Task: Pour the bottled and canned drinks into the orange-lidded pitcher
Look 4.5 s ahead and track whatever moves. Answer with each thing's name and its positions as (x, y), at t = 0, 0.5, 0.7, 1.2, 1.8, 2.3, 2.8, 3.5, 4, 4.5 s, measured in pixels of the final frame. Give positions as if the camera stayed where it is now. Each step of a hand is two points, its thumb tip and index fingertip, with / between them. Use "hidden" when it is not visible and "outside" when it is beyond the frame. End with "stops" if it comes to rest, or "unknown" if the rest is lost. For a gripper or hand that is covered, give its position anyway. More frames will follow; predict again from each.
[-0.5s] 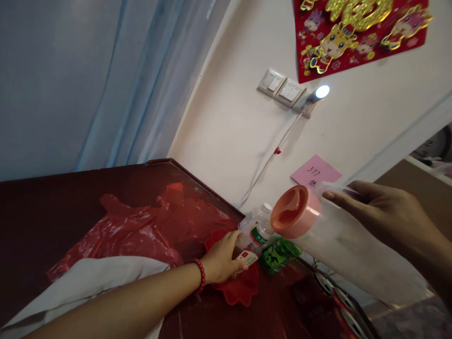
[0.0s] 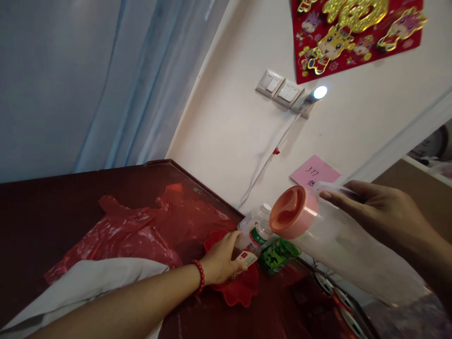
translucent plastic pitcher: (350, 247) (349, 248) (345, 252) (325, 301) (309, 301) (308, 305) stops
orange pitcher lid: (291, 212) (289, 212) (290, 214) (323, 251) (338, 278) (354, 287) stops
small clear bottle with green and white label: (251, 247) (251, 246) (249, 245) (243, 247) (243, 242) (245, 243) (243, 248) (247, 249) (247, 246) (243, 248)
white bottle cap: hidden hidden hidden hidden outside outside outside (272, 224) stops
left hand: (245, 268)/(244, 236) (244, 267)/(245, 236) (244, 264)/(244, 234) (248, 259)/(246, 233) (250, 256)/(245, 231) (251, 260)/(247, 231) (249, 263)/(247, 234) (243, 266)/(244, 235) (243, 265)/(245, 236) (249, 262)/(249, 234)

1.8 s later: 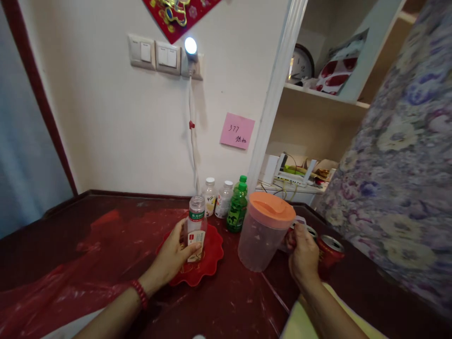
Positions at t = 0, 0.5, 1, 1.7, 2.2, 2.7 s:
small clear bottle with green and white label: (196, 231) (198, 230) (199, 235) (205, 232) (204, 230) (197, 236)
white bottle cap: (198, 337) (198, 337) (188, 336) (190, 206) (192, 206) (195, 206)
left hand: (200, 239)/(193, 219) (202, 243)/(195, 219) (200, 246)/(195, 222) (200, 252)/(194, 224) (199, 251)/(195, 224) (199, 246)/(195, 221)
right hand: (296, 223)/(292, 236) (272, 292)/(274, 285) (199, 319)/(194, 308) (193, 207)/(190, 201) (195, 202)/(194, 195) (193, 204)/(190, 200)

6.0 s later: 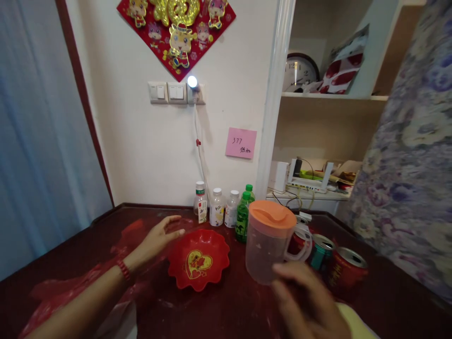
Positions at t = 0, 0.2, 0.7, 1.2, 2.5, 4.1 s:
left hand: (185, 230)/(182, 218) (184, 242)/(183, 229) (182, 263)/(184, 250) (172, 255)/(173, 255) unknown
right hand: (289, 269)/(288, 259) (318, 231)/(326, 221) (299, 242)/(296, 244) (325, 258)/(356, 288) (259, 182)/(268, 151) unknown

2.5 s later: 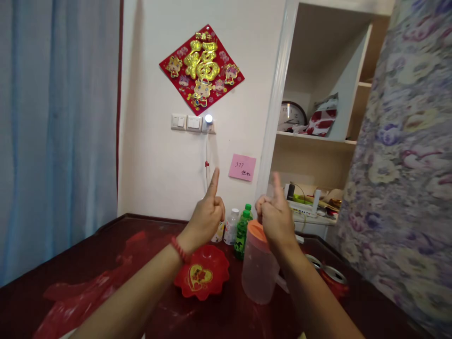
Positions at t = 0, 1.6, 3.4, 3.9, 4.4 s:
translucent plastic pitcher: (259, 268) (259, 268) (285, 309) (276, 307) (274, 306)
orange pitcher lid: (257, 233) (257, 233) hidden (299, 282) (300, 281)

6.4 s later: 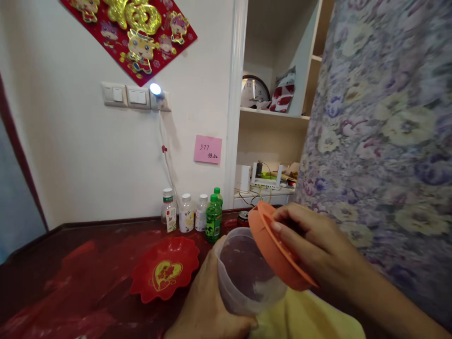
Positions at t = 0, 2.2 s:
orange pitcher lid: (280, 247) (343, 285)
right hand: (277, 219)/(279, 232) (311, 294)/(303, 285)

